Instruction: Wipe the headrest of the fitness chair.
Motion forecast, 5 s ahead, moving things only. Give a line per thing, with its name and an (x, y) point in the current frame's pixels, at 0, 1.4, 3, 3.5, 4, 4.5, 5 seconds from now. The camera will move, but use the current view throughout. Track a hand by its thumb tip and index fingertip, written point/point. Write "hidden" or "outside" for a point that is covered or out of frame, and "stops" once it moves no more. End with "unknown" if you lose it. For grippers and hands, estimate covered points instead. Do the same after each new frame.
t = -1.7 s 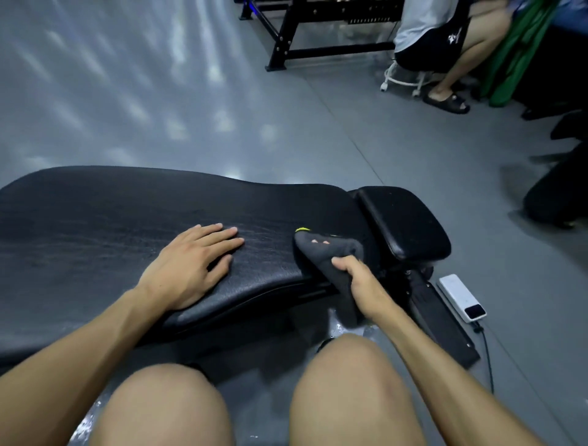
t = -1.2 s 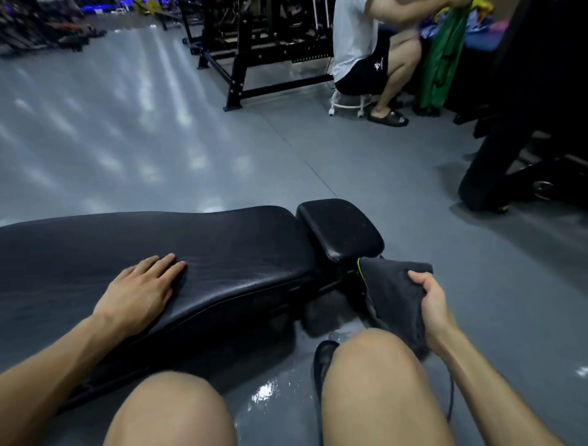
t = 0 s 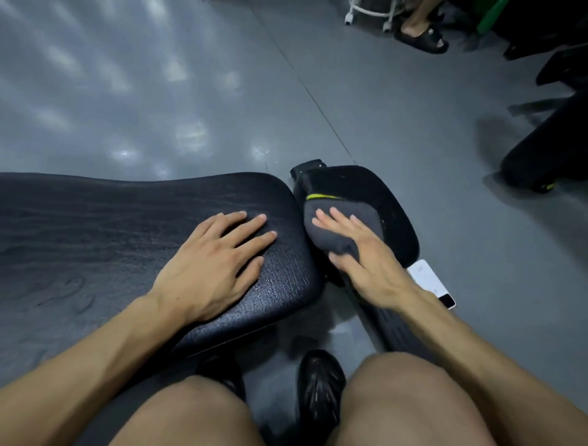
dark gray cloth with yellow trim: (342, 221) (397, 221) (413, 333) (406, 298) (400, 271) (415, 244) (349, 163)
right hand: (333, 253)/(316, 218) (399, 216)/(404, 207) (444, 316)/(414, 308) unknown

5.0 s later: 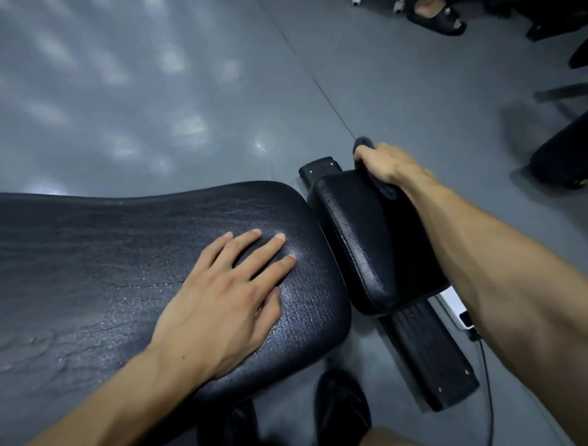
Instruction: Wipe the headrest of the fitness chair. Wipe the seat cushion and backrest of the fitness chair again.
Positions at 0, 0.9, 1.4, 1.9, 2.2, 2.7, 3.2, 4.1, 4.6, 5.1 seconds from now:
dark gray cloth with yellow trim: (371, 166) (308, 178) (332, 199) (377, 299) (394, 378) (303, 244) (239, 187) (269, 183) (116, 193) (94, 198)
left hand: (274, 290)/(285, 258) (274, 291)/(285, 261) (274, 290)/(285, 262) (241, 338)/(256, 297) (188, 369)/(211, 322) (131, 339)/(152, 292) (138, 327)/(156, 282) (140, 323)/(159, 281) (104, 341)/(136, 306) outside
right hand: (358, 152)/(366, 166) (306, 188)/(318, 189) (323, 240)/(347, 244) (367, 346)/(396, 350) (407, 385)/(441, 393) (279, 232)/(289, 210) (207, 174)/(234, 184) (256, 166)/(277, 189) (89, 185)/(126, 202) (54, 185)/(115, 206)

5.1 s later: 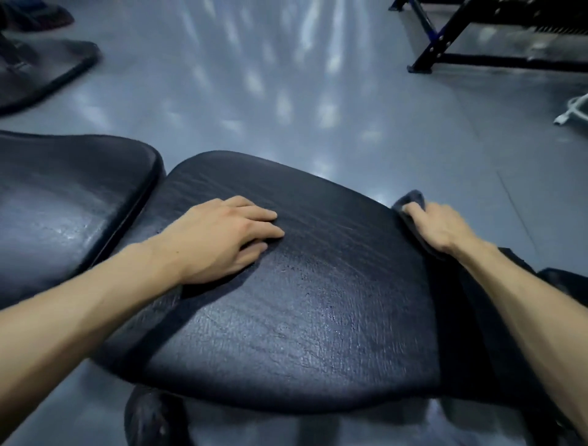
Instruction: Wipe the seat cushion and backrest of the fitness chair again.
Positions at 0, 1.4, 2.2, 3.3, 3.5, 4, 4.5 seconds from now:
dark gray cloth with yellow trim: (413, 219) (152, 166) (99, 201) (180, 159) (172, 94) (121, 154) (117, 138)
left hand: (268, 245)/(282, 233) (38, 166)/(52, 180) (28, 193)/(51, 204) outside/(15, 227) (0, 215)/(25, 217) outside outside
right hand: (404, 204)/(413, 227) (138, 173)/(172, 179) (82, 250)/(108, 251) (205, 86)/(176, 92) (190, 39)/(167, 55) (82, 111)/(112, 141) (94, 111)/(117, 141)

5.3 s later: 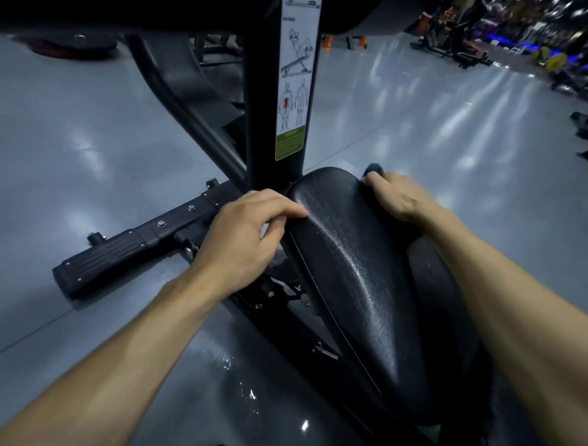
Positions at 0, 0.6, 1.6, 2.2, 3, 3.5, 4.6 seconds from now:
dark gray cloth with yellow trim: (375, 179) (321, 160) (317, 319) (405, 442) outside outside outside
left hand: (282, 216)/(305, 212) (211, 195)/(237, 191) (206, 213)/(238, 212) (313, 264)/(346, 266) (386, 291)/(423, 295) (420, 298)/(450, 302) (467, 347)/(507, 366)
right hand: (368, 177)/(373, 193) (278, 174)/(299, 187) (292, 377)/(323, 376) outside outside outside outside

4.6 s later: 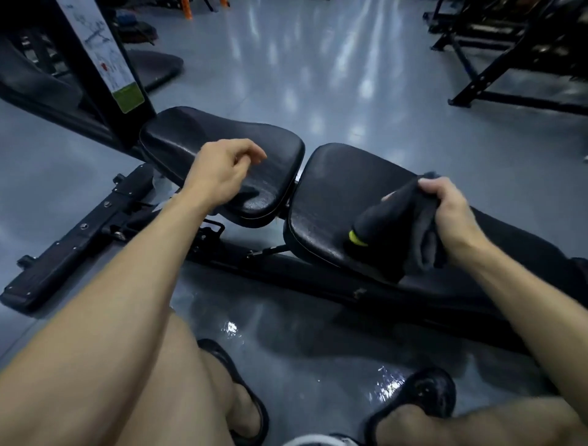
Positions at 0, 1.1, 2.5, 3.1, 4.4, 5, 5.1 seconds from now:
dark gray cloth with yellow trim: (400, 225) (316, 231) (382, 277) (397, 301) (446, 296) stops
left hand: (241, 157)/(264, 159) (266, 163)/(287, 166) (347, 188)/(363, 195) (383, 223)/(397, 232) (391, 243)/(407, 241) (390, 245)/(412, 241) (390, 244)/(413, 241)
right hand: (417, 184)/(387, 205) (287, 259)/(299, 203) (357, 290)/(375, 247) (429, 301)/(430, 307) (491, 285)/(495, 318) (489, 284)/(491, 315) (491, 283)/(492, 314)

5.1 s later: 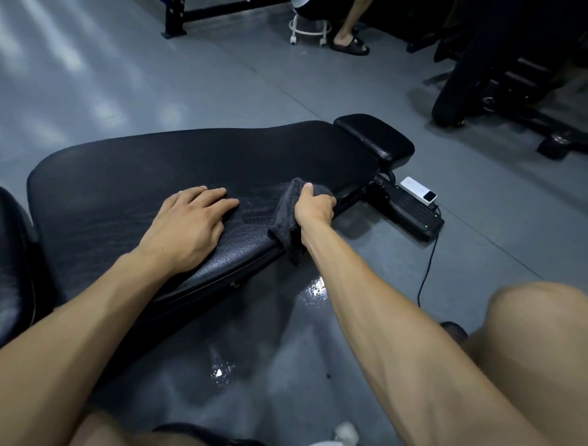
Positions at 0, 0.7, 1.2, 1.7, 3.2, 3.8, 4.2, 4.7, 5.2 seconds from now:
dark gray cloth with yellow trim: (292, 213) (327, 187) (318, 194) (340, 182) (433, 168) (405, 160) (396, 162) (411, 154) (342, 106)
left hand: (217, 220)/(234, 199) (293, 184)/(299, 177) (292, 181)/(290, 173) (298, 186)/(289, 179) (360, 151)/(355, 149) (359, 153)/(357, 147) (358, 153)/(355, 147) (356, 154)/(355, 141) (355, 155)/(353, 140)
right hand: (310, 183)/(327, 202) (349, 165)/(362, 189) (340, 167)/(348, 188) (346, 156)/(372, 184) (440, 141)/(428, 155) (407, 136)/(405, 144) (394, 142)/(405, 158) (404, 129)/(406, 141) (334, 109)/(337, 113)

